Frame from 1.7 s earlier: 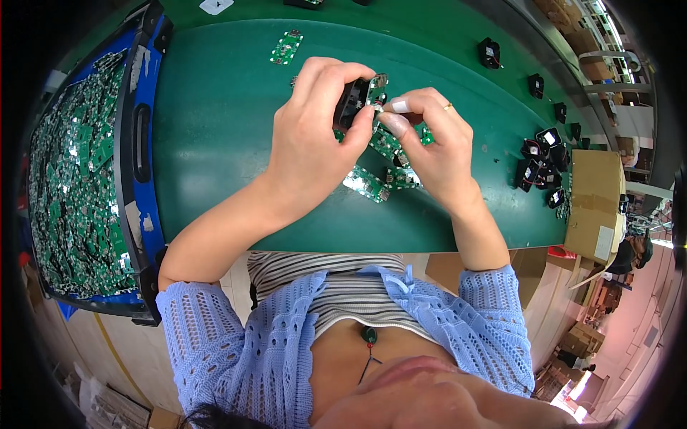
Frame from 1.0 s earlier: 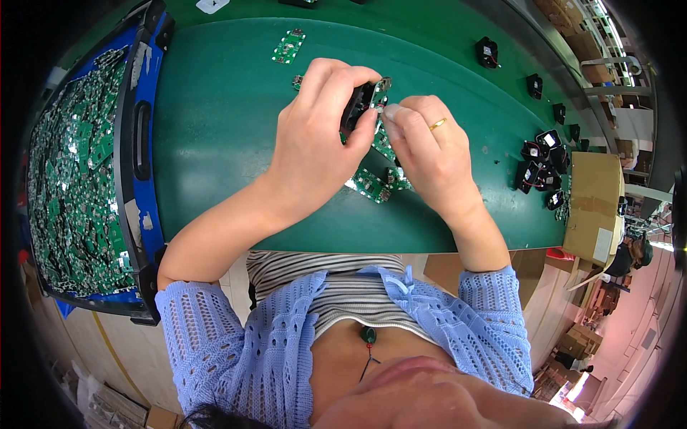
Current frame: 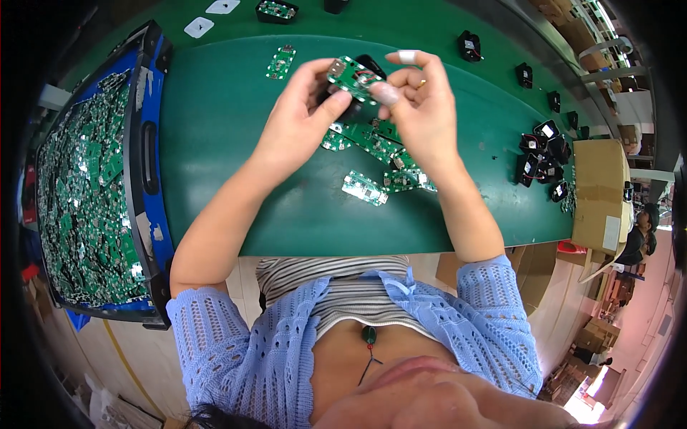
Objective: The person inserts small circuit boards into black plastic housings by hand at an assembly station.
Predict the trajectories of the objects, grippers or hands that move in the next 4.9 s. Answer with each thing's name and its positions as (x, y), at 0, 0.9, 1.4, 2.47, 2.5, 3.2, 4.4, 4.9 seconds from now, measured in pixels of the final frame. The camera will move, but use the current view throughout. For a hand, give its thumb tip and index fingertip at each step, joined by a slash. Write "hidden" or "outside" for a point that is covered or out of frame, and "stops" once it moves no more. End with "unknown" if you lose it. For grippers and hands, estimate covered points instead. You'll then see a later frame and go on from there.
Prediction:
black plastic housing: (352, 88) (352, 98) (362, 88) (376, 11) (369, 7) stops
green circuit board: (356, 80) (370, 99) (369, 86) (380, 6) outside stops
black plastic housing: (469, 46) (469, 46) (469, 46) (438, 32) (442, 34) (337, 48) (330, 78) (334, 81)
green circuit board: hidden hidden hidden (353, 127) (353, 127) (353, 127) (362, 69) (361, 73)
left hand: (349, 92)/(345, 62) (348, 92)/(350, 90) (359, 99)/(356, 75) outside outside (323, 50)/(314, 44) (337, 67)/(337, 66) (339, 63)/(343, 69)
right hand: (376, 84)/(393, 61) (377, 104)/(386, 98) (372, 100)/(381, 97) (430, 45)/(455, 23) (428, 46)/(451, 22) (390, 72)/(398, 55) (392, 72)/(384, 75) (386, 77)/(387, 77)

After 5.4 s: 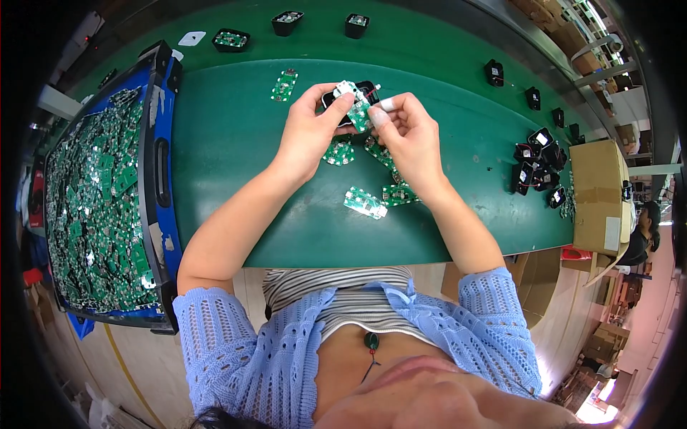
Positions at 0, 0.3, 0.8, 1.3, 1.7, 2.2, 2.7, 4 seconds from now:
green circuit board: (355, 106) (359, 117) (359, 122) (365, 128) (355, 106) (356, 107) (363, 109) (360, 100)
left hand: (351, 90)/(350, 89) (355, 102)/(354, 91) (360, 105)/(363, 94) (361, 104)/(363, 101) (350, 106)/(346, 77) (351, 110)/(356, 80) (361, 111)/(364, 80) (340, 84)/(339, 83)
right hand: (373, 113)/(379, 109) (369, 105)/(373, 95) (377, 107)/(381, 105) (377, 105)/(381, 100) (378, 119)/(385, 114) (383, 126)/(386, 119) (379, 120)/(388, 109) (381, 102)/(391, 88)

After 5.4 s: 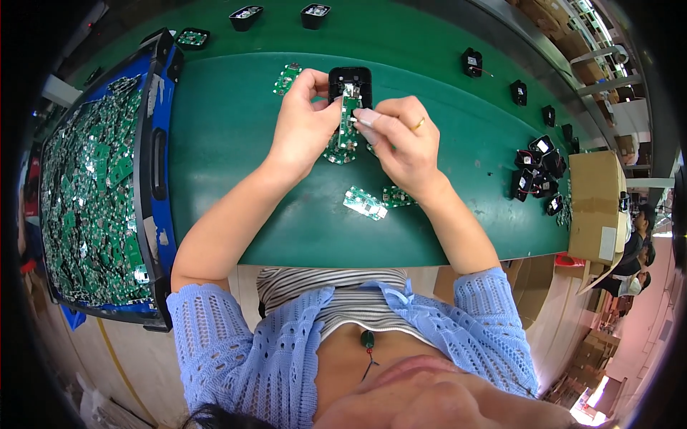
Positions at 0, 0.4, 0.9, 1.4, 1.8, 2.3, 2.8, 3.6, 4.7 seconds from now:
black plastic housing: (350, 90) (362, 99) (367, 103) (370, 104) (358, 88) (400, 64) (390, 33) (377, 25) (377, 25)
green circuit board: (349, 116) (367, 98) (372, 105) (380, 101) (366, 85) (418, 55) (399, 27) hidden (374, 15)
black plastic housing: (472, 62) (472, 62) (472, 62) (472, 62) (472, 62) (472, 62) (455, 57) (379, 76) (358, 109)
green circuit board: hidden hidden hidden hidden hidden (394, 146) (394, 146) (394, 146) (399, 96)
left hand: (349, 95)/(339, 84) (357, 92)/(362, 84) (360, 100)/(356, 89) (361, 104)/(359, 89) (350, 83)/(348, 71) (398, 57)/(394, 49) (391, 29)/(378, 24) (378, 73)/(366, 60) (348, 99)/(352, 97)
right hand: (364, 127)/(364, 114) (387, 106)/(384, 93) (386, 121)/(379, 109) (386, 124)/(380, 111) (372, 104)/(383, 76) (399, 72)/(397, 62) (444, 59)/(474, 47) (402, 92)/(406, 71) (421, 98)/(418, 96)

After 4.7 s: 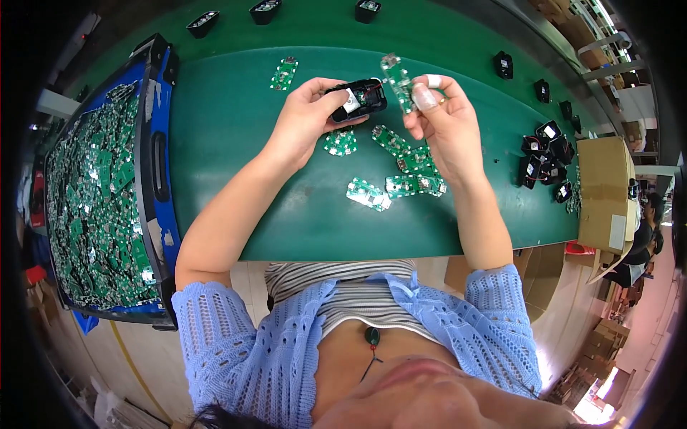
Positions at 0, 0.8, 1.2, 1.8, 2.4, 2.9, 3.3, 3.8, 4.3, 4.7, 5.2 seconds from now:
green circuit board: (398, 84) (364, 99) (368, 115) (370, 112) (375, 104) (375, 105) (376, 104) (383, 111) (372, 96) (383, 101) (365, 116)
left hand: (347, 89)/(350, 88) (363, 90)/(357, 86) (369, 105)/(369, 93) (370, 102)/(367, 99) (367, 106)/(365, 79) (365, 108)/(364, 82) (368, 111)/(369, 86) (373, 116)/(383, 90) (364, 97)/(359, 70) (363, 110)/(358, 89) (362, 99)/(370, 94)
right hand: (420, 85)/(418, 83) (379, 110)/(392, 98) (380, 102)/(382, 95) (381, 111)/(391, 102) (393, 114)/(401, 105) (390, 117)/(396, 108) (394, 120)/(391, 112) (394, 116)/(404, 117) (390, 106)/(410, 84) (402, 105)/(415, 91) (384, 130)/(394, 112)

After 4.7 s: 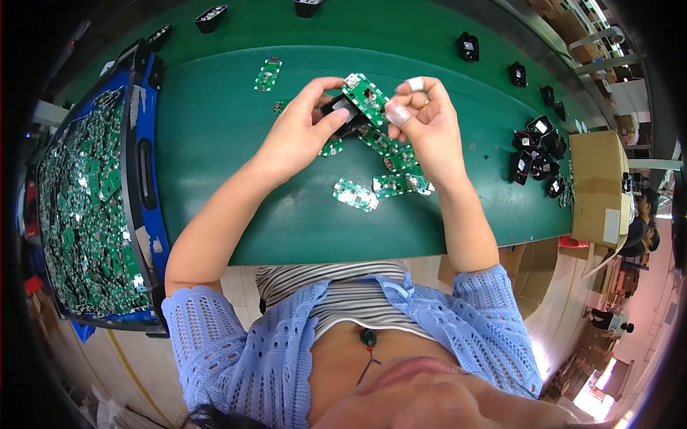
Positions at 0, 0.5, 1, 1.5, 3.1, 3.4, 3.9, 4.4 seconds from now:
black plastic housing: (343, 113) (350, 102) (336, 93) (334, 91) (363, 104) (364, 104) (360, 105) (356, 110)
green circuit board: (367, 100) (349, 116) (356, 96) (356, 91) (371, 104) (370, 105) (360, 104) (357, 107)
left hand: (347, 109)/(343, 87) (346, 98)/(354, 92) (341, 94)/(339, 85) (341, 97)/(328, 85) (365, 125)/(359, 92) (365, 121)/(362, 92) (349, 104)/(348, 91) (349, 107)/(343, 95)
right hand: (387, 103)/(400, 88) (369, 130)/(379, 111) (374, 109)/(387, 102) (368, 115)/(386, 91) (378, 105)/(388, 100) (379, 106)/(387, 100) (363, 121)/(368, 96) (360, 117)/(364, 97)

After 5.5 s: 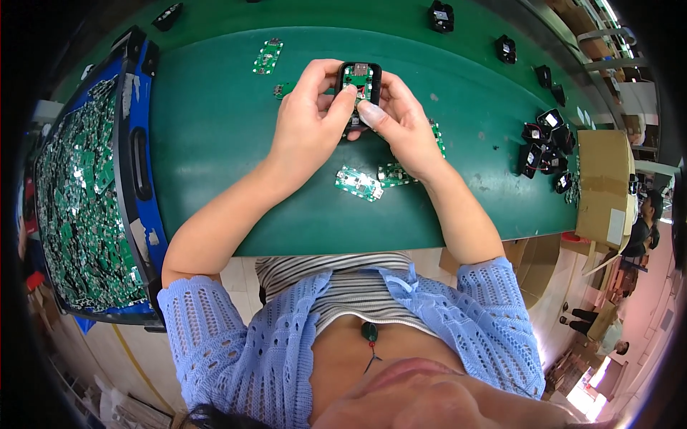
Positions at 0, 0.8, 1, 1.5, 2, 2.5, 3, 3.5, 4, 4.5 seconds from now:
black plastic housing: (357, 94) (373, 84) (367, 27) (351, 15) outside stops
green circuit board: (357, 91) (373, 78) (368, 26) (352, 11) outside stops
black plastic housing: (441, 16) (441, 16) (441, 16) (415, 17) (356, 52) (341, 73) (346, 79) (360, 89) (341, 99) (342, 91)
green circuit board: (383, 126) (383, 126) (383, 126) (383, 126) (384, 125) (401, 98) (379, 93) (377, 87) (366, 102) (359, 112)
left hand: (354, 85)/(350, 69) (367, 76)/(362, 62) (363, 19)/(351, 16) outside (340, 44)/(348, 53) (324, 63)/(339, 65) (334, 69)/(351, 70) (349, 66)/(365, 73) (364, 90)/(363, 82) (362, 91)/(369, 78)
right hand: (365, 98)/(360, 73) (375, 77)/(371, 71) (428, 26)/(434, 24) (424, 18)/(426, 19) (389, 142)/(406, 119) (418, 95)/(419, 82) (399, 96)/(402, 79) (393, 92)/(399, 79) (380, 94)/(382, 82) (385, 97)/(391, 91)

